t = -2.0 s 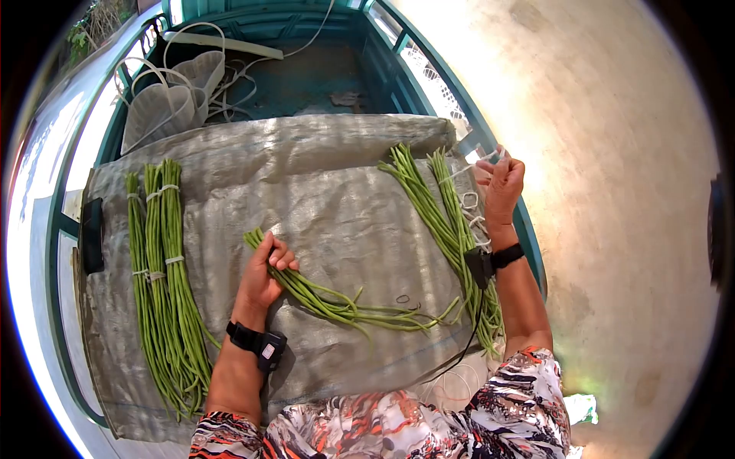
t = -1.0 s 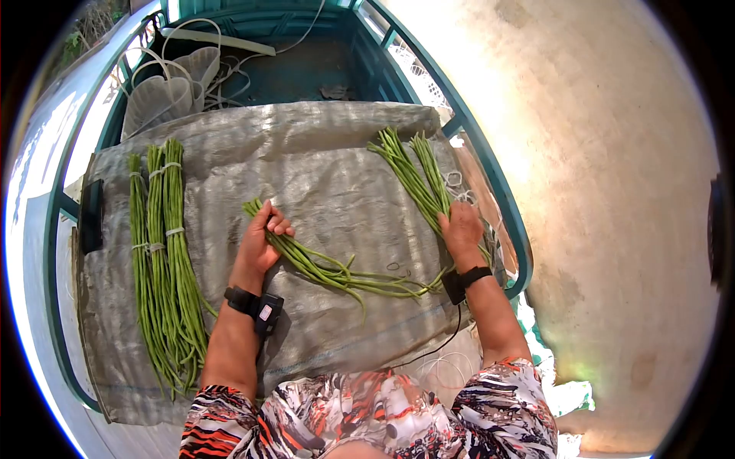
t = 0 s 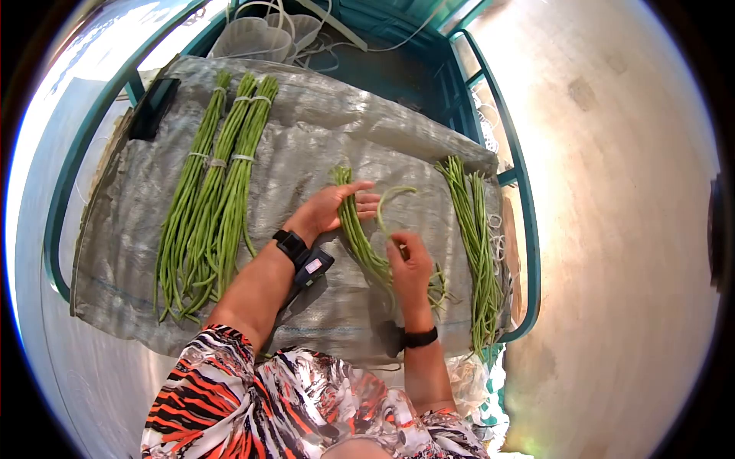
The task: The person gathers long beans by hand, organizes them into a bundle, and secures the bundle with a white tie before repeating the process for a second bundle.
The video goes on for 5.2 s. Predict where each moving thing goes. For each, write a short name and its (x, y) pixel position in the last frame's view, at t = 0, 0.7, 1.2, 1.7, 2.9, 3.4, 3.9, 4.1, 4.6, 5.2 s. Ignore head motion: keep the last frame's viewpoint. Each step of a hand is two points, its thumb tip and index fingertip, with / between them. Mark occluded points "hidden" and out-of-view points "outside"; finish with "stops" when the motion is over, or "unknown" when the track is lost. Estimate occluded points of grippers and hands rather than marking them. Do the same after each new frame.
bunch of long green beans: (367, 252) (367, 242) (368, 246) (378, 260) (372, 252) (370, 238) (374, 244) (374, 246) (376, 251) (374, 245)
single long green bean: (382, 218) (379, 256) hidden hidden hidden hidden hidden hidden hidden hidden
single long green bean: hidden hidden hidden hidden hidden hidden hidden hidden (485, 226) (405, 221)
left hand: (360, 183)/(373, 186) (348, 174)/(361, 175) (348, 169)/(355, 177) (351, 173)/(355, 186) (349, 173)/(360, 175) (348, 172)/(360, 170) (352, 169)/(353, 181) (349, 168)/(353, 178) (350, 171)/(359, 175) (352, 170)/(363, 172)
right hand: (393, 244)/(396, 239) (392, 275)/(396, 271) (392, 276)/(396, 272) (445, 291)/(444, 293) (493, 216)/(493, 215) (392, 248)/(395, 242) (398, 249)/(398, 247) (437, 266)/(437, 268) (486, 232)/(492, 230) (415, 231)/(417, 226)

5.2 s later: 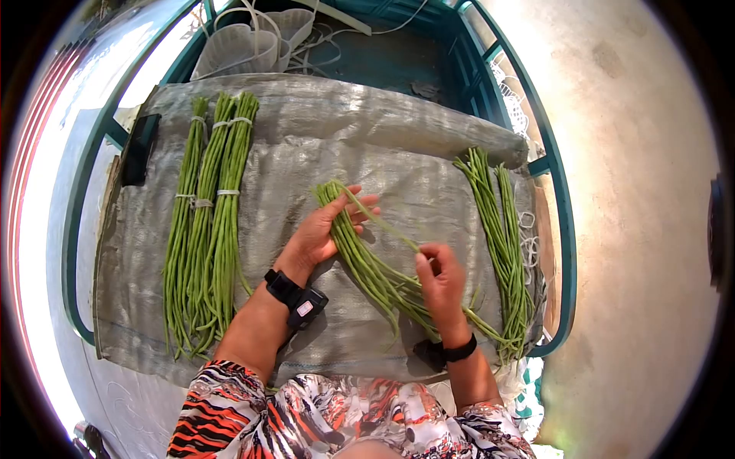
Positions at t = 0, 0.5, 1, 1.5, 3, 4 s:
bunch of long green beans: (377, 275) (370, 266) (351, 248) (349, 237) (382, 279) (375, 277)
single long green bean: (411, 246) (387, 260) hidden hidden hidden hidden
single long green bean: hidden hidden hidden hidden (514, 232) (451, 224)
left hand: (343, 192)/(359, 190) (342, 193)/(356, 193) (334, 188)/(335, 207) (340, 199)/(357, 191) (328, 185)/(335, 198) (335, 188)/(349, 192)
right hand: (423, 257)/(426, 251) (400, 271)/(400, 267) (347, 259)/(370, 217) (345, 250)/(351, 226) (511, 235)/(521, 232) (453, 232)/(451, 227)

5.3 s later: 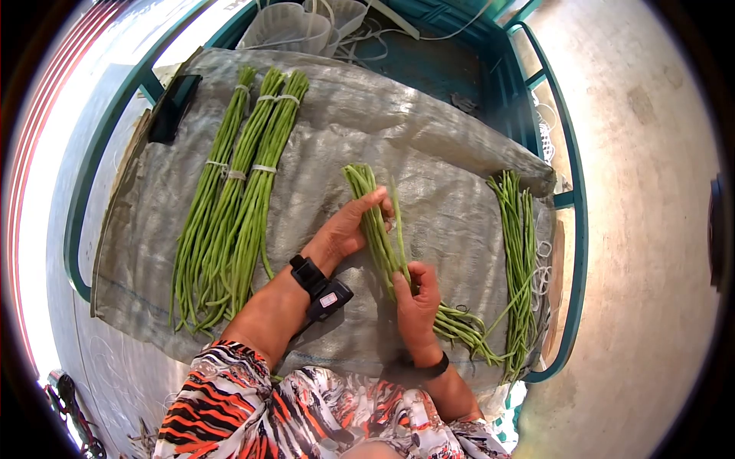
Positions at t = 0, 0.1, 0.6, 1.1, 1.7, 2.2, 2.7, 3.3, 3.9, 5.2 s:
bunch of long green beans: (388, 262) (387, 262) (390, 264) (393, 264) (410, 288) (403, 283) (400, 278) (396, 267) (387, 256) (398, 292)
single long green bean: hidden hidden hidden hidden hidden (533, 273) (451, 253) (412, 272) hidden hidden
left hand: (383, 192)/(384, 200) (382, 190)/(384, 199) (383, 187)/(396, 186) (382, 187)/(383, 195) (380, 186)/(385, 197) (380, 189)/(384, 196) (384, 186)/(397, 194) (383, 188)/(389, 190) (379, 184)/(379, 195) (370, 180)/(370, 196)
right hand: (398, 276)/(403, 269) (399, 273)/(404, 268) (410, 267)/(413, 263) (411, 267)/(412, 264) (508, 325)/(512, 331) (536, 277)/(536, 278) (448, 264)/(454, 256) (417, 293)/(423, 284) (375, 266)/(407, 225) (443, 288)/(456, 263)

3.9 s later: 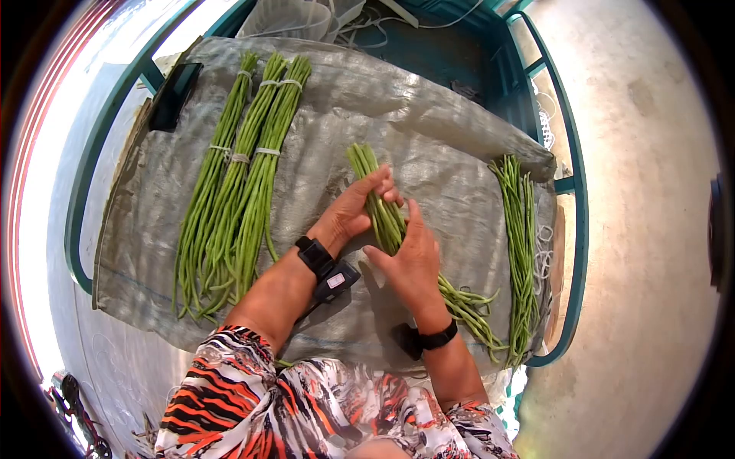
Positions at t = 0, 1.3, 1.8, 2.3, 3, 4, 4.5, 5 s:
bunch of long green beans: (393, 235) (404, 271) (383, 267) (391, 256) (396, 266) (409, 271) (410, 273) (398, 255)
left hand: (384, 164)/(384, 175) (375, 160)/(375, 176) (386, 183)/(396, 196) (403, 191)/(415, 183) (394, 181)/(394, 194) (394, 175)/(396, 186) (394, 177)/(400, 185) (396, 177)/(406, 175)
right hand: (381, 245)/(412, 204) (449, 266)/(461, 242) (366, 155)/(349, 163) (381, 149)/(380, 152) (356, 157)/(361, 156) (532, 249)/(535, 246) (549, 236)/(550, 231) (418, 250)/(419, 243)

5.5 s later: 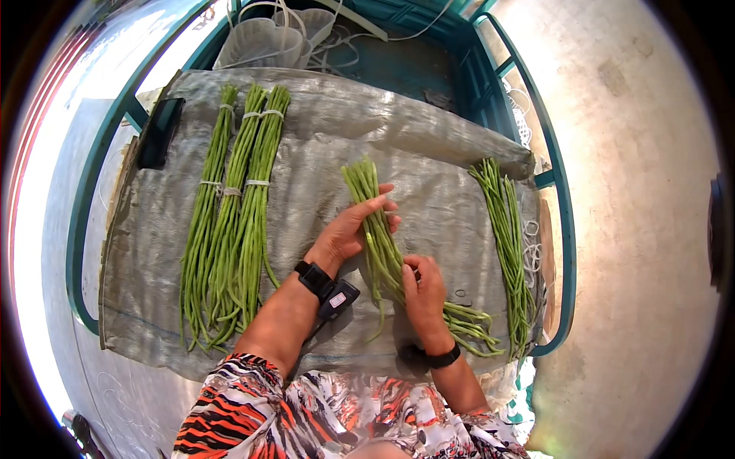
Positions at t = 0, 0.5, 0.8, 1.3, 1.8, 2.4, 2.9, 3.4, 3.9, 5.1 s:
bunch of long green beans: (388, 264) (402, 276) (411, 283) (412, 290) (412, 292) (407, 300) (384, 300) (380, 298) (377, 292) (384, 305)
white tie strip: hidden hidden hidden hidden (530, 257) (474, 190) (377, 185) (371, 217) (368, 227) (350, 226)
left hand: (381, 198)/(388, 188) (378, 190)/(380, 196) (379, 192)/(383, 194) (379, 194)/(383, 194) (380, 194)/(382, 194) (393, 213)/(395, 215) (379, 230)/(378, 216) (364, 225)/(372, 219) (358, 221)/(364, 216) (378, 237)/(369, 256)
right hand: (408, 268)/(408, 261) (428, 281)/(431, 277) (501, 305)/(504, 302) (529, 276)/(529, 270) (530, 265)/(534, 264) (483, 183)/(481, 184) (375, 177)/(373, 178) (362, 218)/(355, 220) (371, 230)/(361, 219) (316, 206)/(317, 200)

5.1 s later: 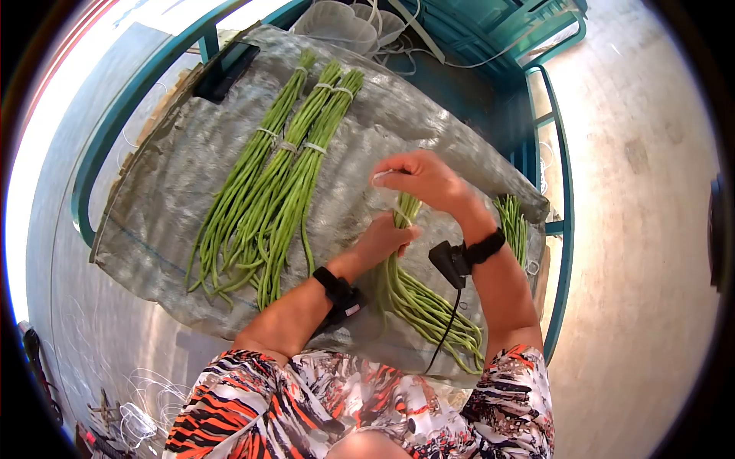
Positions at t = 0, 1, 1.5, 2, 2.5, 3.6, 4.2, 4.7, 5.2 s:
bunch of long green beans: (408, 293) (410, 282) (417, 287) (411, 286) (412, 278) stops
white tie strip: (401, 211) (408, 223) (414, 225) (402, 219) (399, 218) (400, 218) (397, 204) stops
left hand: (419, 229)/(405, 245) (413, 218)/(410, 222) (404, 212)/(409, 217) (409, 215)/(392, 193) (396, 223)/(402, 213) (389, 218)/(392, 214) (390, 200)/(385, 196) (388, 215)/(393, 208) (386, 215)/(381, 209)
right hand: (382, 182)/(379, 179) (424, 245)/(422, 249) (424, 258)/(419, 262) (417, 241)/(410, 237) (402, 234)/(398, 231) (418, 222)/(422, 210) (390, 215)/(393, 212) stops

